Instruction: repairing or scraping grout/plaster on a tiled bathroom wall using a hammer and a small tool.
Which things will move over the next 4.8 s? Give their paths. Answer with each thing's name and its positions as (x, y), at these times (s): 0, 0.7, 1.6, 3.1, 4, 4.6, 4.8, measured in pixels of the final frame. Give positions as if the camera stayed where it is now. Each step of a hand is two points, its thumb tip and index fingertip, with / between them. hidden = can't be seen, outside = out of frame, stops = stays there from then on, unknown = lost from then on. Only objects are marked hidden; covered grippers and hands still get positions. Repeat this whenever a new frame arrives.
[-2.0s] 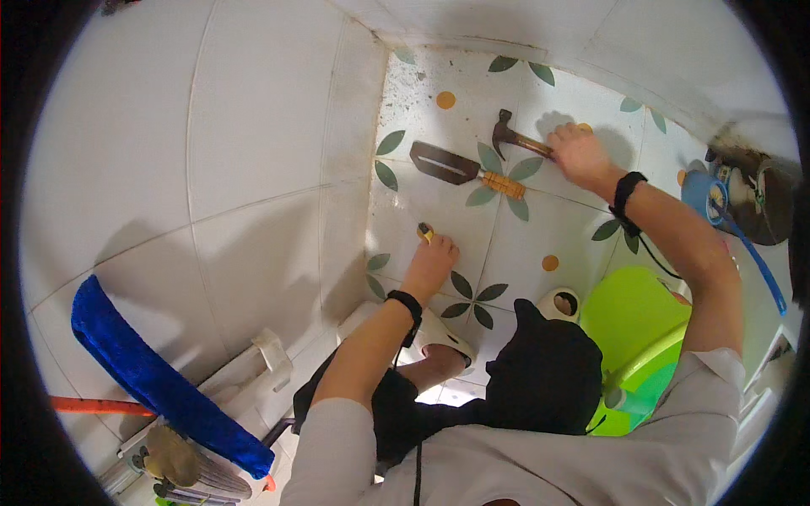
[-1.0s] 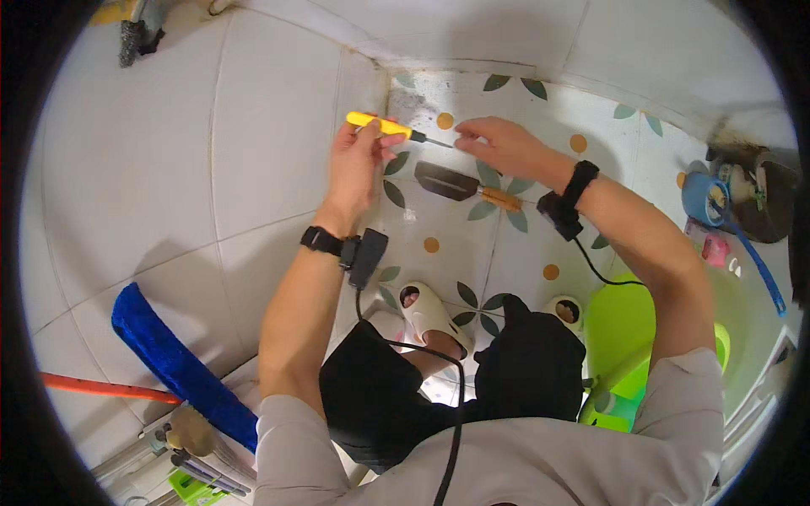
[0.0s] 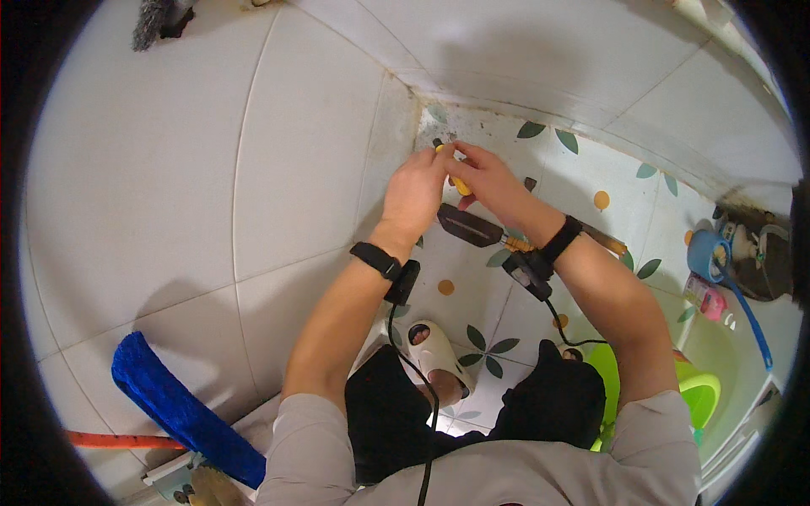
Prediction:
yellow-handled screwdriver: (451, 170) (397, 104) (393, 96) (389, 117) (385, 108) stops
left hand: (438, 173)/(448, 148) (431, 246)/(423, 230) (457, 372)/(474, 323) (452, 374)/(470, 325) (445, 367)/(469, 319) stops
right hand: (448, 158)/(444, 154) (394, 115)/(398, 116) (391, 105)/(387, 122) (393, 122)/(393, 108) (389, 114)/(395, 96) (389, 109)/(391, 95) (387, 112)/(387, 99)

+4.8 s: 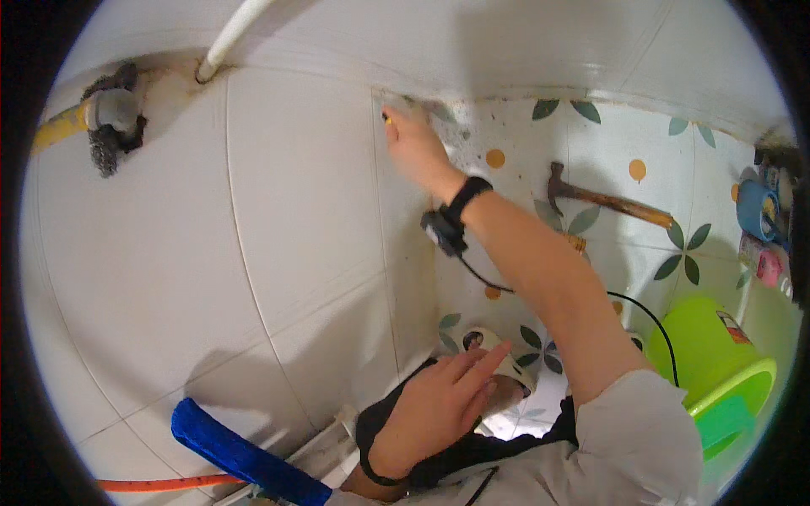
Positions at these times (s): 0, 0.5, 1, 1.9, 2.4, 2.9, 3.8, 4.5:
yellow-handled screwdriver: (387, 120) (393, 111) (393, 124) (396, 117) (394, 111) (404, 104) (424, 100) (422, 102)
left hand: (489, 393)/(509, 343) (487, 390)/(507, 344) (486, 382)/(504, 338) (493, 386)/(513, 341) (491, 388)/(513, 342) (496, 391)/(514, 346) (483, 413)/(498, 371) (489, 416)/(508, 375)
right hand: (392, 129)/(390, 114) (390, 120)/(388, 107) (397, 130)/(395, 116) (399, 121)/(394, 108) (397, 121)/(393, 109) (405, 112)/(401, 103) (429, 102)/(431, 108) (427, 102)/(429, 109)

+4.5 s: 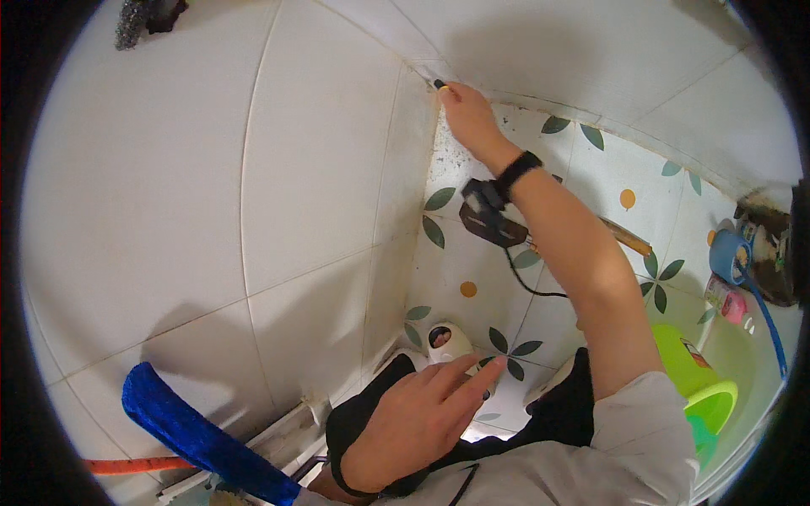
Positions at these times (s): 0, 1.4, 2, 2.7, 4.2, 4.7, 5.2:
claw hammer with wooden handle: (607, 226) hidden hidden (596, 221) (495, 138) (496, 172) (509, 180)
yellow-handled screwdriver: (440, 86) (444, 88) (405, 87) (385, 66) stops
left hand: (475, 405)/(503, 362) (452, 160)/(441, 118) (417, 82)/(411, 71) (396, 61)/(397, 56) (395, 63)/(396, 59) (395, 71)/(395, 65) (395, 66)/(397, 59)
right hand: (447, 88)/(444, 95) (453, 102)/(463, 83) (507, 170)/(517, 137) (590, 243)/(593, 229) (455, 172)/(476, 165) (451, 198)/(474, 191) (459, 205)/(482, 200)

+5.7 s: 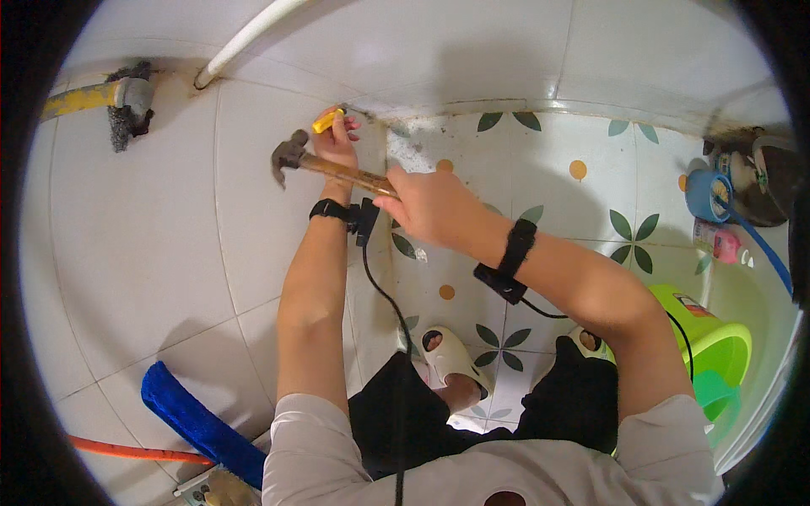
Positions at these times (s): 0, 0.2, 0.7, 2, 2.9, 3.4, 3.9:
claw hammer with wooden handle: (346, 175) (349, 191) (350, 177) (342, 172) (366, 166) (338, 163) (357, 155)
right hand: (383, 201)/(406, 191) (388, 219)/(411, 207) (388, 209)/(411, 200) (390, 202)/(412, 190) (407, 204)/(429, 197) (386, 190)/(409, 182) (397, 191)/(417, 182)

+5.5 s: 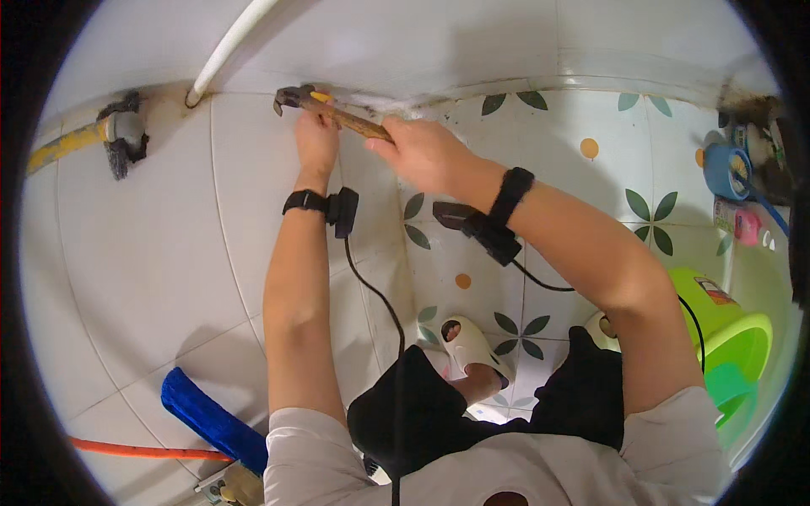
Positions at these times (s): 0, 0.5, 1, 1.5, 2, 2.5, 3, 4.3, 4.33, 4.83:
claw hammer with wooden handle: (342, 118) (334, 128) (445, 134) (463, 140) (468, 139) (478, 153) (360, 137) (364, 142) (359, 142) (375, 148)
yellow-handled screwdriver: (323, 97) (317, 97) (331, 108) (381, 144) (397, 155) (343, 108) stops
left hand: (327, 104)/(327, 102) (329, 101)/(329, 103) (340, 107)/(338, 101) (391, 141)/(388, 135) (404, 153)/(401, 144) (353, 104)/(354, 100) (351, 99)/(347, 101) (355, 100)/(357, 106) (354, 99)/(355, 105) (350, 109)/(347, 106)
right hand: (370, 146)/(394, 142) (379, 166)/(401, 161) (461, 166)/(476, 173) (479, 169)/(494, 177) (482, 162)/(500, 167) (492, 175)/(508, 180) (404, 167)/(422, 163) (397, 168)/(416, 163) (396, 170)/(414, 164) (405, 180)/(426, 177)

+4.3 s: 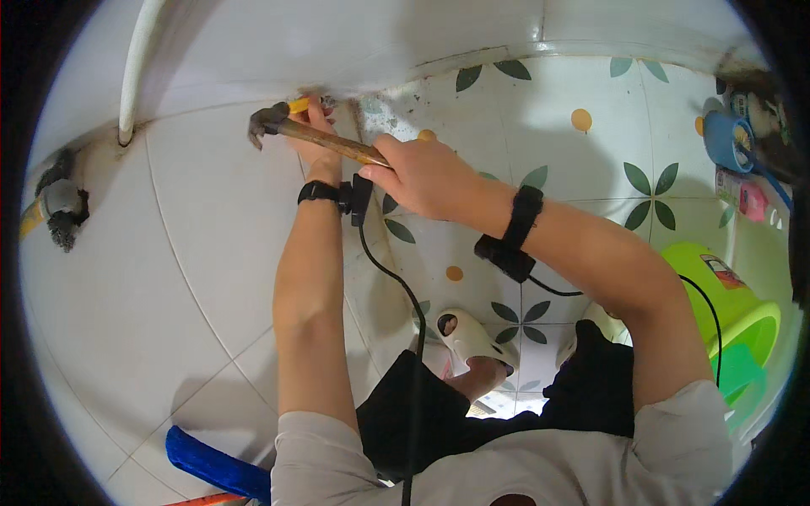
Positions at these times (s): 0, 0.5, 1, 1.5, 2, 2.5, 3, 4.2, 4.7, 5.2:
claw hammer with wooden handle: (328, 140) (349, 144) (347, 143) (351, 138) (432, 123) (528, 124) stops
yellow-handled screwdriver: (304, 104) (303, 102) (318, 106) (317, 107) (342, 138) (418, 173) (434, 158) (359, 155) (357, 144) (360, 118)
left hand: (320, 90)/(323, 96) (317, 101)/(314, 98) (325, 108)/(321, 100) (329, 105)/(325, 97) (352, 135)/(346, 129) (416, 174)/(413, 155) (432, 184)/(440, 158) unknown
right hand: (373, 169)/(394, 158) (385, 179)/(408, 171) (387, 181)/(407, 174) (392, 173)/(414, 169) (462, 151)/(477, 141) (540, 141)/(544, 129) (447, 175)/(440, 179) (362, 163)/(360, 149) (358, 145)/(359, 135) (359, 127)/(359, 116)

